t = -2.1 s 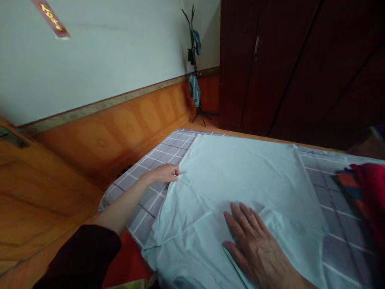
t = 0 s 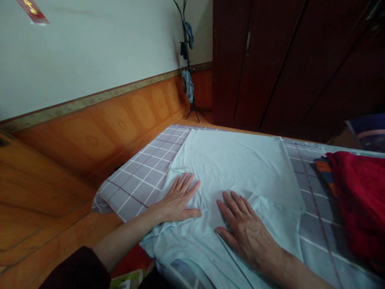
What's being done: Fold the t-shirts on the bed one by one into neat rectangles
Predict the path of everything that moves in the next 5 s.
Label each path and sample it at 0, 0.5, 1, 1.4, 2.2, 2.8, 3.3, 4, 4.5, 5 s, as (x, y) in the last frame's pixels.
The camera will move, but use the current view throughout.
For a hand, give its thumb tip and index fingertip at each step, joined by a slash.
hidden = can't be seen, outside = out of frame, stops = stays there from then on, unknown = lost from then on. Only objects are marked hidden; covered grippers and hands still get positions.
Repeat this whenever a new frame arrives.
pale blue t-shirt: (229, 197) (220, 201) (214, 203) (209, 204) (205, 215) (209, 205) (220, 176) (222, 167) (222, 170) (219, 165)
left hand: (199, 217)/(200, 184) (181, 253)/(194, 211) (147, 244)/(162, 241) (142, 239)/(159, 237) (130, 255)/(148, 261) (155, 207)/(160, 212) (190, 145)/(194, 145) (198, 136)/(198, 138) (201, 139)/(200, 142) (207, 146)/(212, 143)
right hand: (219, 228)/(217, 204) (232, 250)/(225, 221) outside outside outside outside (261, 151)/(257, 153) (259, 141)/(257, 141) (256, 147)/(253, 149) (236, 153)/(234, 148)

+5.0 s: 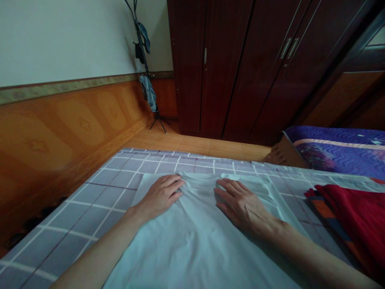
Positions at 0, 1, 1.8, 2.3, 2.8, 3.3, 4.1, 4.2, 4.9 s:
pale blue t-shirt: (202, 229) (206, 246) (210, 260) (207, 260) (211, 263) (217, 265) (215, 256) (216, 253) (217, 256)
left hand: (179, 191)/(184, 183) (113, 270)/(117, 257) (114, 288)/(111, 283) outside outside (203, 283)/(205, 256) (186, 221)/(181, 198) (184, 217)/(177, 195) (190, 228)/(191, 211)
right hand: (223, 199)/(217, 188) (234, 207)/(236, 185) outside outside outside outside outside outside outside

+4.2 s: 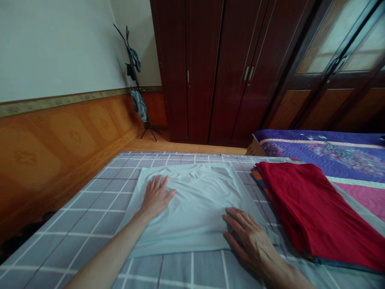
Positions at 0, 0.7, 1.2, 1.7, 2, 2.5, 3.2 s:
pale blue t-shirt: (194, 206) (194, 205) (184, 204) (179, 202) (177, 204) (180, 200) (182, 197)
left hand: (174, 191)/(168, 179) (177, 194)/(178, 185) (228, 243)/(232, 237) (222, 240)/(226, 231) (225, 241)/(230, 226) (229, 251)/(234, 226) (224, 236)/(229, 236)
right hand: (229, 233)/(222, 219) (229, 233)/(222, 219) (224, 206)/(217, 196) (202, 186)/(201, 175) (200, 181)/(200, 169) (174, 190)/(173, 177) (146, 193)/(145, 186)

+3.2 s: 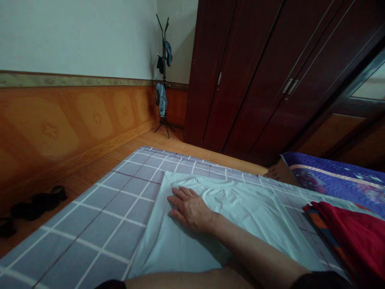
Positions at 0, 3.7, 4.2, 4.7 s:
right hand: (173, 210)/(171, 199) (169, 199)/(170, 190) (167, 196)/(172, 176) (172, 192)/(177, 176)

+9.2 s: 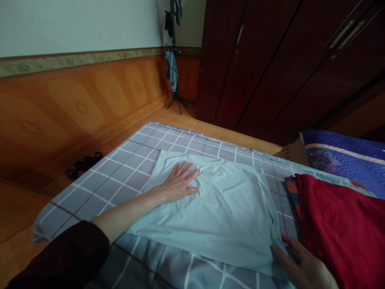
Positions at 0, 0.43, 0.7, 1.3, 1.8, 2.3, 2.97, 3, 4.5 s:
pale blue t-shirt: (208, 209) (205, 203) (185, 199) (165, 189) (169, 193) (172, 197) stops
left hand: (196, 191)/(198, 172) (161, 179)/(167, 172) (147, 168)/(156, 167) (150, 178)/(154, 170) (153, 187)/(158, 172) (151, 194)/(151, 172) (143, 194)/(148, 178) (144, 191)/(148, 175) (182, 153)/(183, 154)

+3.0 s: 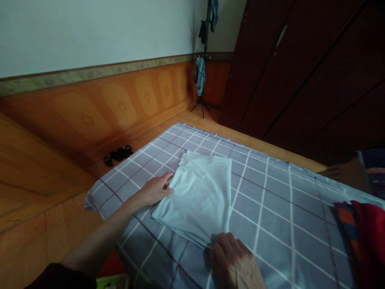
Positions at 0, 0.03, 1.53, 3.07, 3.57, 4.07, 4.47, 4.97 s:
pale blue t-shirt: (197, 195) (198, 195) (199, 196) (206, 203) (202, 204) (198, 199) (198, 198) (208, 201)
left hand: (171, 188)/(176, 174) (173, 185)/(176, 172) (209, 155)/(210, 157) (237, 162)/(238, 161) (232, 187)/(238, 173) (193, 152)/(191, 153) (195, 150)/(192, 149) (192, 221)/(190, 222)
right hand: (220, 249)/(214, 258) (219, 248)/(215, 257) (196, 225)/(204, 230) (191, 234)/(195, 241) (191, 239)/(202, 245) (196, 237)/(203, 249) (196, 241)/(204, 252) (214, 245)/(215, 250)

